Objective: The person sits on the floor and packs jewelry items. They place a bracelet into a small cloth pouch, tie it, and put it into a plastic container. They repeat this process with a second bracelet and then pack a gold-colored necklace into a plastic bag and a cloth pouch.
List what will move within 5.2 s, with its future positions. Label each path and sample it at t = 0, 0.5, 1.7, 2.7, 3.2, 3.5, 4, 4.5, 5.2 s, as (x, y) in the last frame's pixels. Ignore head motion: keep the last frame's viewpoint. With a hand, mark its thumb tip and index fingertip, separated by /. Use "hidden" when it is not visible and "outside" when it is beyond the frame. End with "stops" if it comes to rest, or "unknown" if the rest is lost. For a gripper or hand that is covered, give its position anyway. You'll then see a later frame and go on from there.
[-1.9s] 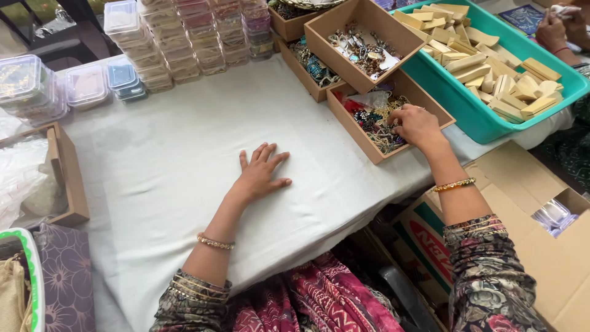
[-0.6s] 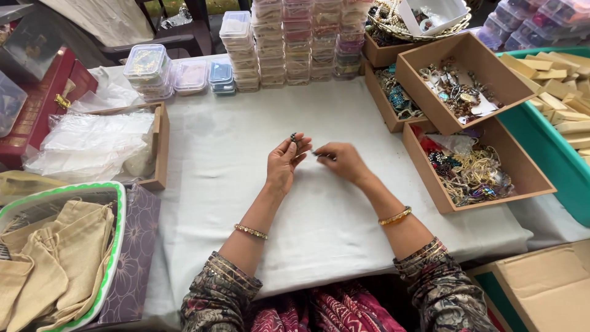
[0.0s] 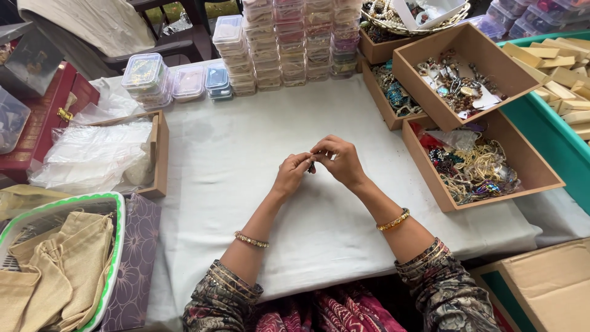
dark beaded bracelet: (313, 163) (306, 157) (305, 161) (306, 161) (303, 164) (308, 159) (308, 160) (318, 145) (306, 154)
small beige cloth pouch: hidden hidden hidden hidden hidden hidden hidden (271, 149) (288, 146)
left hand: (310, 159)/(318, 160) (306, 154)/(310, 156) (303, 152)/(304, 148) (302, 160)/(304, 154) (253, 182)/(256, 157) (31, 252)/(11, 226) (15, 257)/(17, 253) (294, 171)/(289, 151) (285, 147)/(284, 148)
right hand: (313, 155)/(312, 152) (310, 157)/(303, 146) (309, 151)/(306, 151) (310, 152)/(301, 151) (307, 158)/(300, 155) (313, 153)/(306, 151) (312, 155)/(306, 152) (323, 144)/(317, 140) (309, 151)/(303, 146)

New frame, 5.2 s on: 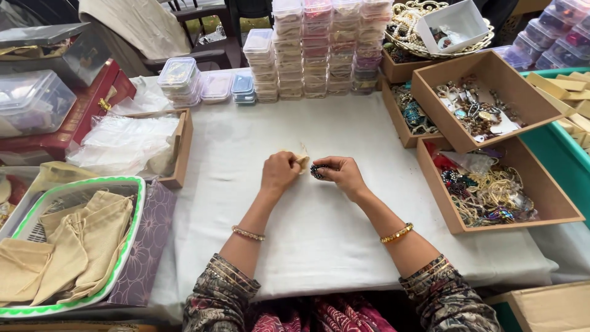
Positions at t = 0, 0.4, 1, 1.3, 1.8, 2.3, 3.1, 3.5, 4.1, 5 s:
dark beaded bracelet: (316, 172) (313, 170) (312, 173) (306, 172) (304, 174) hidden hidden hidden hidden hidden
small beige cloth pouch: (300, 162) (306, 170) (309, 179) (306, 179) (301, 182) (308, 177) (316, 164) (313, 178) stops
left hand: (296, 163)/(295, 164) (304, 168)/(306, 170) (307, 165)/(305, 171) (304, 163)/(304, 170) (301, 161)/(304, 169) (304, 158)/(306, 156) (313, 166)/(308, 163) (307, 182)/(299, 180) (306, 179)/(304, 170) (304, 188)/(310, 177)
right hand: (319, 169)/(314, 163) (319, 168)/(311, 163) (310, 176)/(314, 167) (310, 173)/(311, 170) (318, 181)/(305, 173) (311, 175)/(321, 167) (322, 166)/(323, 162) (323, 180)/(323, 176) (319, 175)/(319, 172) (323, 178)/(317, 173)

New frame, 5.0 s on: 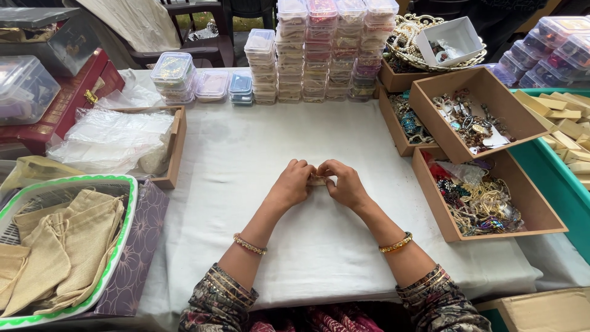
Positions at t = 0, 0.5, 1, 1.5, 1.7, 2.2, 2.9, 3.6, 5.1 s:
left hand: (306, 188)/(312, 177) (306, 184)/(312, 172) (304, 185)/(314, 174) (307, 177)/(309, 174) (311, 175)/(310, 171) (301, 177)/(305, 176) (313, 169)/(310, 172) (276, 174)/(269, 142) outside
right hand: (326, 179)/(321, 173) (319, 191)/(309, 175) (322, 182)/(315, 176) (321, 175)/(320, 172) (321, 176)/(317, 178) (315, 193)/(309, 175) (319, 175)/(316, 169) (314, 177)/(312, 169) (320, 174)/(318, 165)

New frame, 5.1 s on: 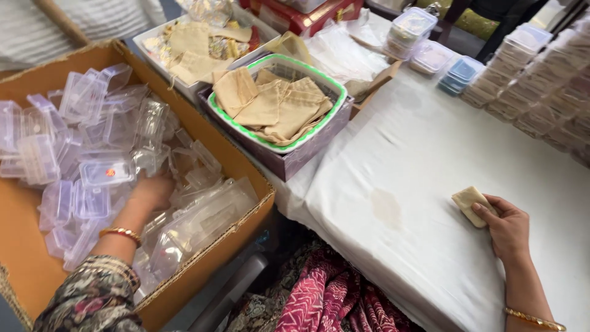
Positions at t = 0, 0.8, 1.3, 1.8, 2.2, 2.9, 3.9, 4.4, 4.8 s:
small beige cloth pouch: (473, 206) (477, 208) (486, 202) (481, 205) (494, 205) (548, 202) (466, 215) (472, 219) hidden
clear plastic container with red sticker: hidden (416, 182) (435, 179) (468, 186) (476, 182) (473, 197) (473, 214) stops
left hand: (164, 201)/(171, 185) (420, 167)/(444, 131) (416, 193)/(450, 144) (459, 197)/(471, 147) (462, 178)/(467, 134) (461, 177)/(475, 173) (458, 205)/(465, 194) (461, 179)/(467, 174) (445, 216)/(461, 203)
right hand: (476, 204)/(479, 195) (477, 207)/(480, 198) (485, 200)/(489, 193) (481, 205)/(490, 180) (506, 206)/(501, 191) (552, 205)/(557, 196) (475, 219)/(483, 214) (528, 201)/(561, 198) (469, 240)/(474, 220)

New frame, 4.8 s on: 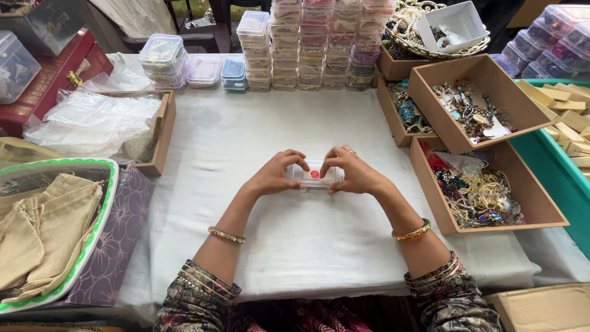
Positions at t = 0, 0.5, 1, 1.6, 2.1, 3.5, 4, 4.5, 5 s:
clear plastic container with red sticker: (314, 175) (316, 176) (226, 108) (200, 56) (249, 17) (256, 21) stops
pale grey beaded strand: hidden hidden hidden hidden hidden hidden hidden (508, 165) (360, 117)
left hand: (303, 189)/(306, 172) (303, 192)/(309, 168) (237, 124)/(215, 110) (213, 74)/(189, 61) (261, 29)/(234, 20) (309, 212)/(309, 175) (316, 210)/(314, 180) (313, 204)/(315, 181) (313, 191)/(314, 161)
right hand: (328, 195)/(321, 178) (332, 193)/(315, 167) (320, 178)/(315, 157) (322, 185)/(313, 163) (321, 185)/(311, 164) (313, 184)/(311, 164) (491, 191)/(486, 184) (525, 154)/(522, 155) (386, 88)/(383, 89)

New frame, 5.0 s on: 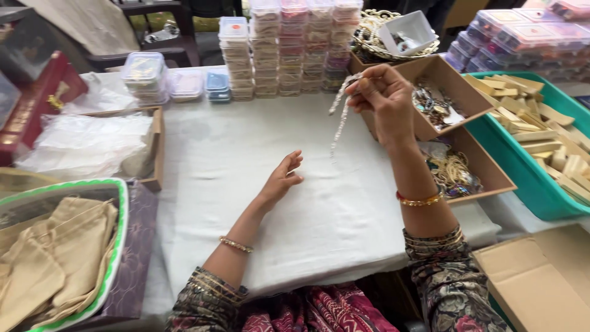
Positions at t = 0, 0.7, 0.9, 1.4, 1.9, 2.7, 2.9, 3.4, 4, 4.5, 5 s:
pale grey beaded strand: (344, 103) (282, 179) (290, 180) (275, 162) (296, 167) (293, 172) (288, 169) (292, 170) (294, 165) (292, 168) (305, 155)
left hand: (302, 177)/(300, 150) (271, 160)/(268, 138) (276, 158)/(278, 143) (266, 147)/(279, 146) (288, 151)/(293, 137) (277, 154)/(294, 158) (274, 153)/(292, 157) (281, 150)/(297, 144) (293, 170)/(294, 158) (290, 165)/(291, 144) (119, 101)/(122, 95)
right hand: (364, 77)/(361, 78) (286, 189)/(277, 180) (295, 176)/(289, 177) (297, 155)/(288, 153) (299, 155)/(284, 161) (294, 160)/(281, 152) (302, 155)/(291, 145) (296, 161)/(284, 163) (301, 157)/(287, 154) (295, 162)/(285, 157) (302, 151)/(293, 148)

